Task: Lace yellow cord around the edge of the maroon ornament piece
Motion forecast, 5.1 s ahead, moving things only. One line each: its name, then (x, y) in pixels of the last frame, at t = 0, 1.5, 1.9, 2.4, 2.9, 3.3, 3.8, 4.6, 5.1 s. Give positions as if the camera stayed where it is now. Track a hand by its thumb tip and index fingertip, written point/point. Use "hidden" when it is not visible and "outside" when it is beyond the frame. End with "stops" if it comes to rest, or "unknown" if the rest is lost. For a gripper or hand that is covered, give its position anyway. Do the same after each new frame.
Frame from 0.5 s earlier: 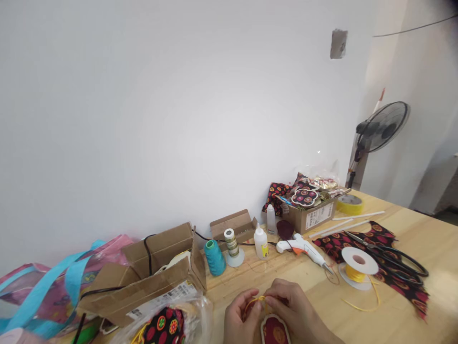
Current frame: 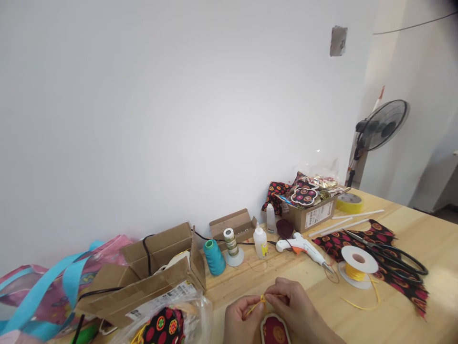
yellow cord piece: (260, 301) (257, 304) (258, 305) (263, 308) (260, 304) (258, 308) (264, 310) stops
left hand: (264, 302)/(265, 301) (267, 303)/(267, 305) (265, 302)/(266, 307) (260, 301)/(266, 313) (266, 305)/(264, 299) (268, 307)/(264, 310) (263, 301)/(265, 312) (263, 301)/(265, 307) (266, 305)/(269, 310)

